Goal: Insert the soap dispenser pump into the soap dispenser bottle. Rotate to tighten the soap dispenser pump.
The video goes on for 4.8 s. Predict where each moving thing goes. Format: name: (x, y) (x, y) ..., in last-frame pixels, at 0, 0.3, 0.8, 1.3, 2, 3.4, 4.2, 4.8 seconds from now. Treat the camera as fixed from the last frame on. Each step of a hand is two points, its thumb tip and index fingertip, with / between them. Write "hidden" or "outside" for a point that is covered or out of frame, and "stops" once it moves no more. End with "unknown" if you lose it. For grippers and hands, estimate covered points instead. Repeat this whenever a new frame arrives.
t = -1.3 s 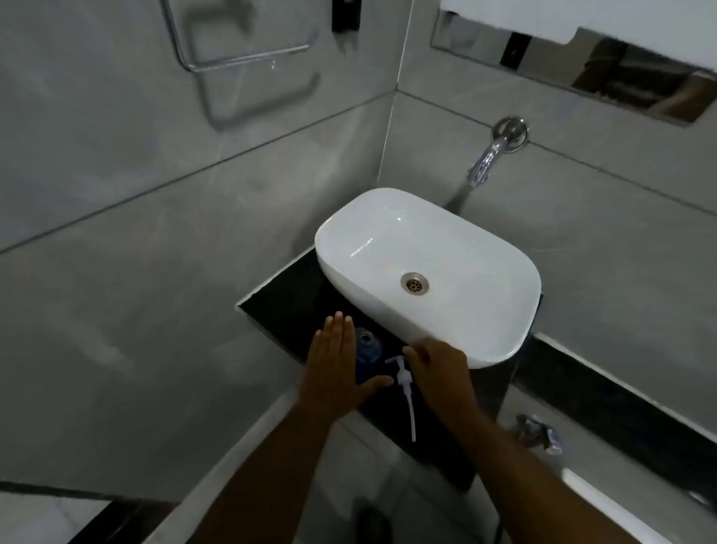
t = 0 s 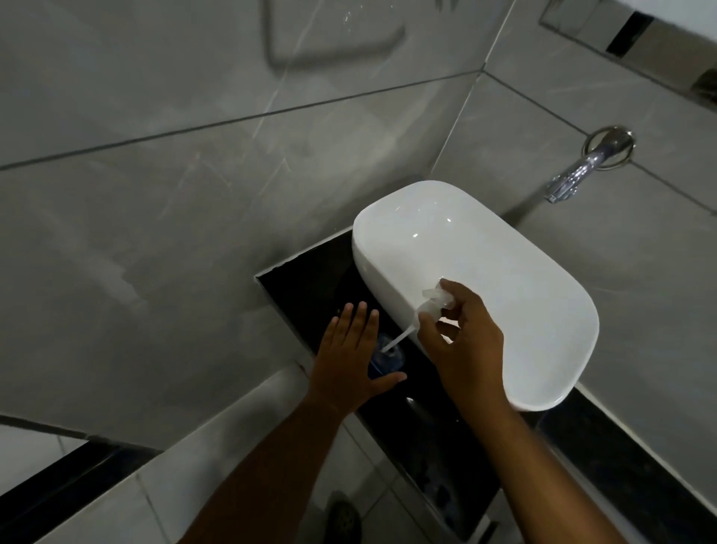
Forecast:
white soap dispenser pump: (430, 308) (426, 312) (397, 346) (391, 349) (389, 350) (391, 343) stops
right hand: (419, 314)/(439, 282) (410, 322)/(421, 288) (391, 347)/(389, 316) (385, 349)/(379, 342) (386, 357)/(374, 347) (385, 353)/(384, 340) (382, 344)/(396, 343) (383, 353)/(385, 339)

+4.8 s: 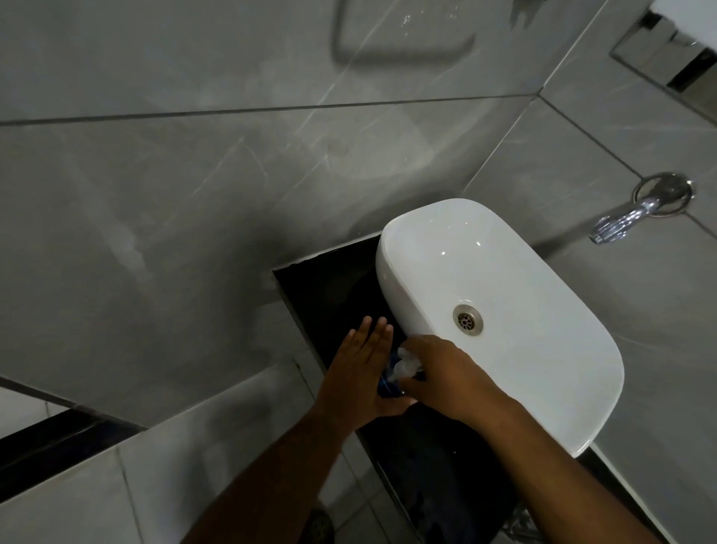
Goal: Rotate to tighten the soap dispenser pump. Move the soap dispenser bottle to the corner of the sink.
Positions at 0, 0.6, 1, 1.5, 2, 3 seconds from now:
left hand: (414, 397)/(388, 329) (411, 400)/(387, 330) (410, 402)/(388, 333) (411, 397)/(392, 334) (417, 398)/(396, 335) (384, 399)/(382, 344)
right hand: (397, 375)/(400, 359) (389, 376)/(401, 360) (398, 371)/(411, 370) (396, 368)/(407, 368) (413, 371)/(405, 357) (397, 418)/(405, 376)

